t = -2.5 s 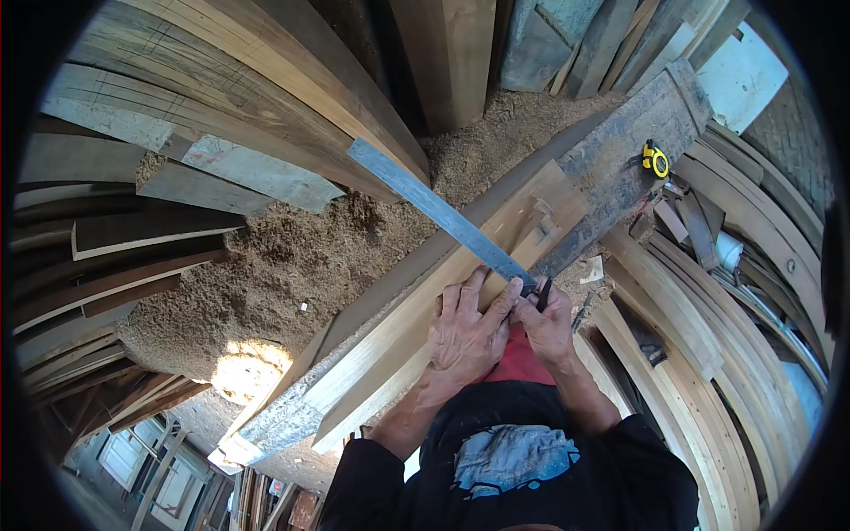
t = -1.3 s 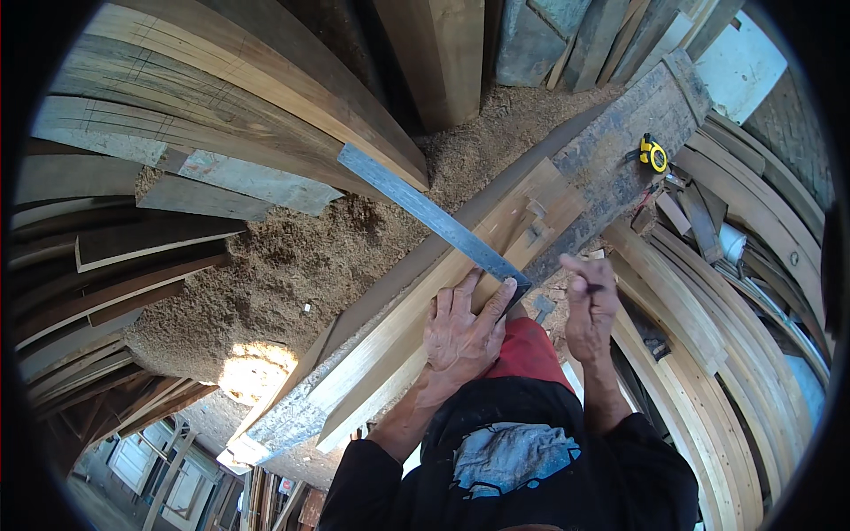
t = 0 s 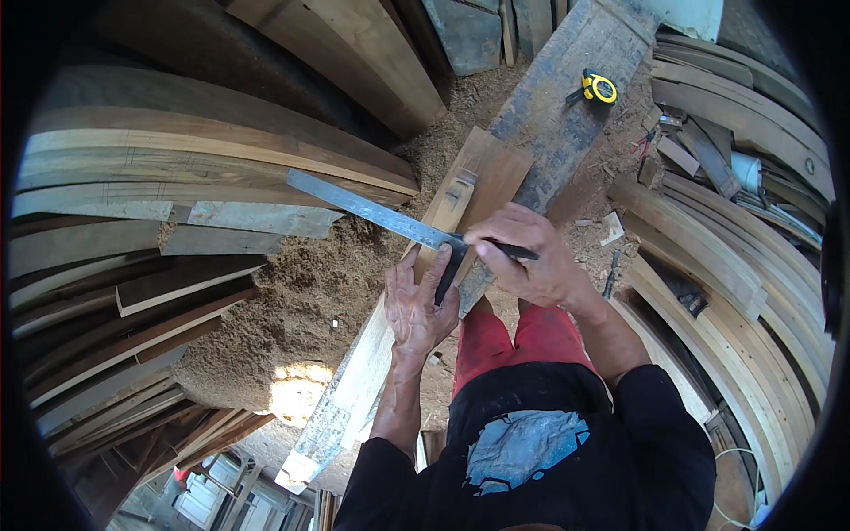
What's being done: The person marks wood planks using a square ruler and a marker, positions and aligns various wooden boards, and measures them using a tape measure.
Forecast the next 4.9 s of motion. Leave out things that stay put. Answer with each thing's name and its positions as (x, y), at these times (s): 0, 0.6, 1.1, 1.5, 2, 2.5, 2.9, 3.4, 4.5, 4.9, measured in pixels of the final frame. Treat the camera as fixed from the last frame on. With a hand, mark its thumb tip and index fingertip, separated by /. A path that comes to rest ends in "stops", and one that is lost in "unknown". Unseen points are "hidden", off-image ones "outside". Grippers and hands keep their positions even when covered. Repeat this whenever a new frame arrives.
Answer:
steel try square with black handle: (385, 218) (461, 156) (544, 100) (530, 107) (582, 129) (542, 159) (452, 210) (441, 201) (443, 195) (442, 195)
black marker pen: (509, 248) (536, 212) (593, 190) (580, 201) (612, 220) (586, 243) (515, 247) (503, 238) stops
light wooden plank with a knot: (410, 309) (403, 318) (394, 328) (268, 368) (400, 288) (403, 291) (404, 299) (411, 298) stops
left hand: (448, 287)/(447, 248) (400, 358)/(420, 332) (378, 378)/(371, 357) (298, 401)/(278, 374) (378, 328)/(374, 310) (413, 301)/(384, 258) (459, 263)/(430, 209) (487, 263)/(459, 208) (487, 258)/(485, 215) (486, 257)/(484, 214)
right hand: (481, 250)/(473, 239) (523, 199)/(507, 208) (596, 162)/(579, 171) (581, 172)/(565, 177) (610, 196)/(602, 209) (581, 222)/(571, 225) (507, 255)/(510, 250) (488, 242)/(492, 244) stops

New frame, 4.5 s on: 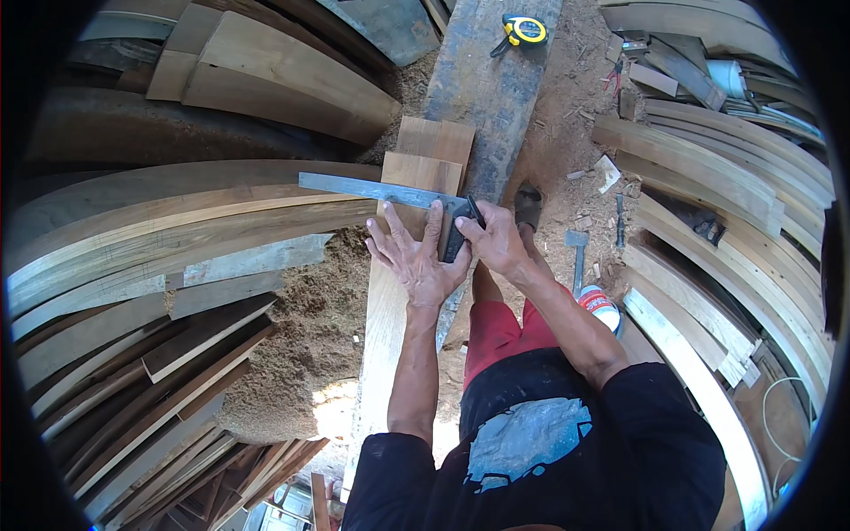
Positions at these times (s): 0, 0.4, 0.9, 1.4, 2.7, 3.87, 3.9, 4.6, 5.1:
black marker pen: (477, 215) (476, 215) (476, 215) (496, 201) (486, 189) (479, 217) (479, 217) (486, 205) (493, 190)
right hand: (461, 223)/(462, 224) (461, 223)/(464, 225) (460, 222)/(462, 224) (476, 204)/(478, 209) (476, 196)/(479, 193) (464, 216)/(460, 228) (464, 216)/(460, 228) (475, 202)/(476, 213) (485, 191)/(478, 189)

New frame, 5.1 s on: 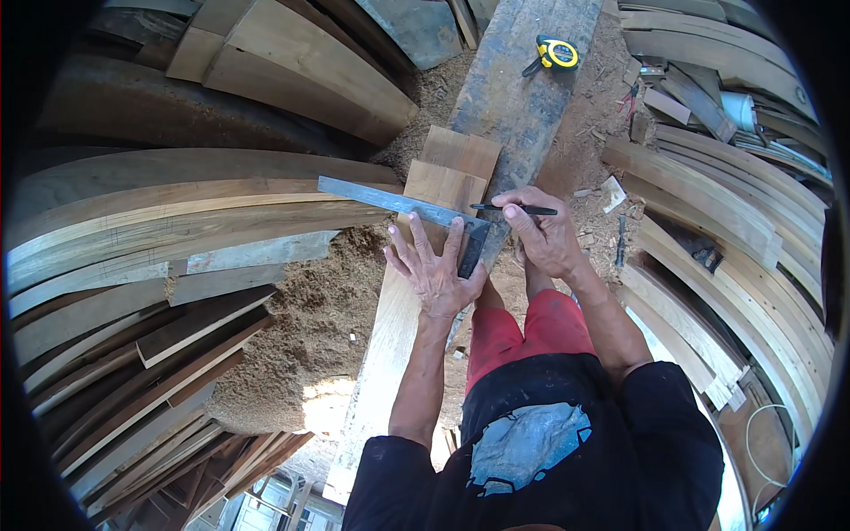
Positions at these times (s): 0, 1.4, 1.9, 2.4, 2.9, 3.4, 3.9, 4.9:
steel try square with black handle: hidden (413, 205) (412, 203) (411, 201) (411, 199) (410, 199) (415, 200) (659, 145)
black marker pen: (515, 208) (523, 206) (540, 203) (535, 204) (482, 199) (467, 201) (502, 218) (641, 186)
right hand: (507, 209)/(500, 206) (512, 208)/(507, 205) (530, 199)/(521, 202) (525, 202)/(518, 203) (476, 204)/(469, 191) (454, 206)/(449, 198) (490, 226)/(493, 223) (649, 156)/(636, 166)

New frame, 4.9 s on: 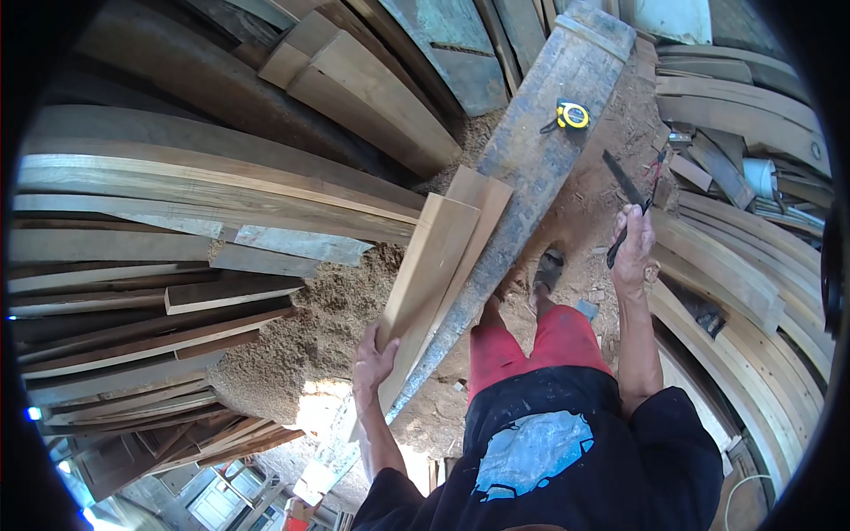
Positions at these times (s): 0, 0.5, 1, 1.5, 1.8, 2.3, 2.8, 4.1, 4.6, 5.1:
steel try square with black handle: (645, 196) (524, 267) (449, 257) (465, 246) (468, 240) (469, 239) (469, 239) hidden (476, 246) (484, 253)
black marker pen: (627, 232) (529, 283) (467, 265) (477, 248) (476, 246) (475, 247) (474, 246) (474, 226) (470, 225) (508, 251)
left hand: (400, 343)/(388, 322) (415, 318)/(402, 305) (423, 276)/(420, 263) (459, 282)/(454, 244) (467, 279)/(459, 237) stops
right hand: (635, 206)/(624, 215) (519, 267)/(518, 266) (460, 269)/(457, 258) (479, 259)/(474, 235) (477, 256)/(473, 234) (479, 254)/(472, 233) (480, 255)/(470, 233) (469, 229)/(470, 220) (465, 229)/(464, 219) (505, 255)/(501, 248)

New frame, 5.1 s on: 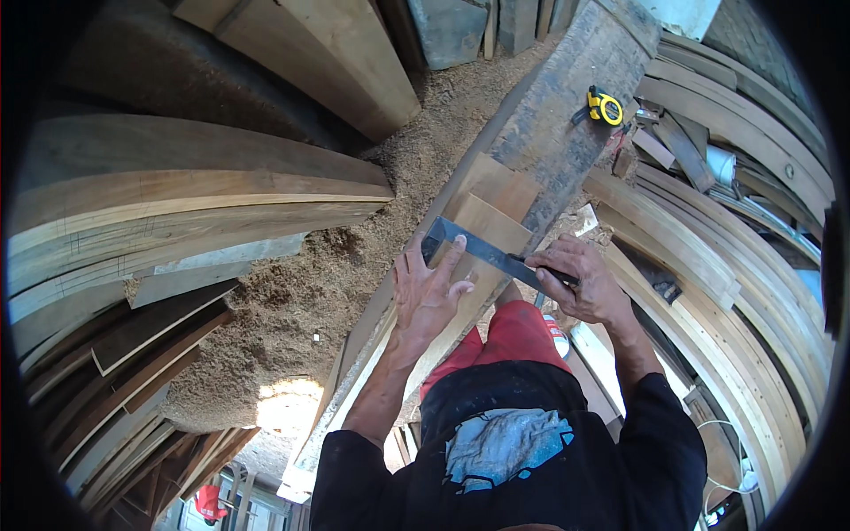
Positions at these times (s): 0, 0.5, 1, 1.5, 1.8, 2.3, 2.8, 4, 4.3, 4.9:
steel try square with black handle: (499, 259) (498, 258) (501, 258) (480, 255) (474, 251) (475, 250) (475, 248) (489, 257) (513, 269) (648, 223)
black marker pen: (546, 269) (552, 264) (556, 270) (497, 260) (483, 263) (481, 257) (482, 256) (542, 270) (510, 291) (639, 270)
left hand: (469, 286)/(465, 239) (467, 286)/(461, 238) (470, 286)/(465, 236) (467, 297)/(460, 247) (469, 296)/(466, 248) (470, 294)/(466, 244) (470, 294)/(466, 244) (465, 292)/(459, 242) (503, 326)/(496, 298) (431, 362)/(404, 320)
right hand: (543, 274)/(536, 264) (539, 270)/(537, 264) (544, 267)/(541, 263) (496, 271)/(492, 251) (488, 274)/(483, 245) (488, 265)/(484, 243) (488, 263)/(485, 242) (525, 266)/(518, 258) (500, 307)/(491, 306) (622, 256)/(620, 245)

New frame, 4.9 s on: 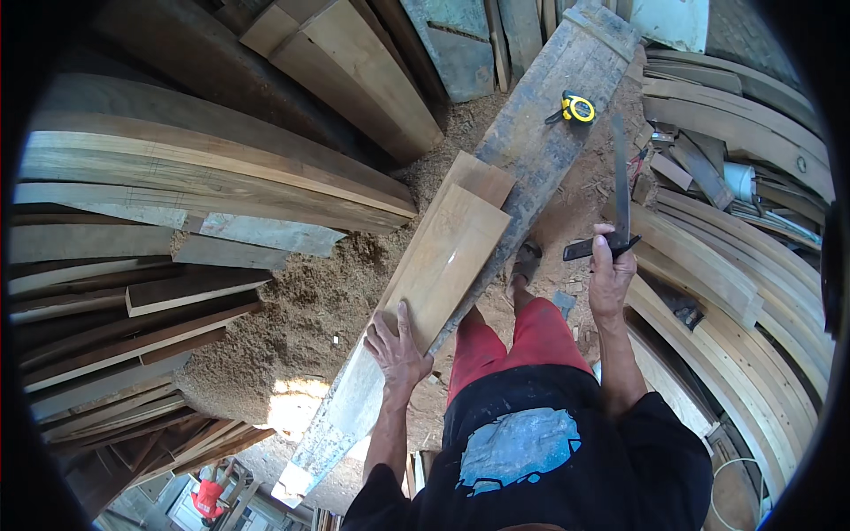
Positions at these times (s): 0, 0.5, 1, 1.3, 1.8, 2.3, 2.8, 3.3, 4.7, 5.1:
steel try square with black handle: (622, 202) (422, 221) (388, 205) (391, 203) (391, 200) (392, 199) (386, 197) (385, 199) (560, 115) (542, 108)
black marker pen: (619, 251) (507, 251) (470, 238) (474, 237) (473, 235) (473, 232) (510, 217) (485, 212) (589, 158) (577, 177)
light wooden plank with a knot: (409, 316) (388, 318) (385, 296) (388, 291) (388, 291) (388, 290) (380, 289) (379, 283) (410, 286) (418, 294)
left hand: (424, 353)/(400, 304) (402, 333)/(383, 302) (451, 265)/(445, 223) (447, 261)/(449, 222) (451, 257)/(451, 218) (451, 259)/(450, 218) (456, 263)/(453, 218) (466, 272)/(463, 224) (447, 245)/(410, 218) (433, 243)/(402, 217)
right hand: (599, 236)/(596, 226) (484, 262)/(484, 262) (450, 247)/(448, 250) (451, 245)/(449, 247) (450, 241)/(450, 243) (453, 239)/(450, 239) (484, 218)/(480, 207) (476, 218)/(467, 202) (576, 152)/(567, 160) (574, 177)/(568, 172)

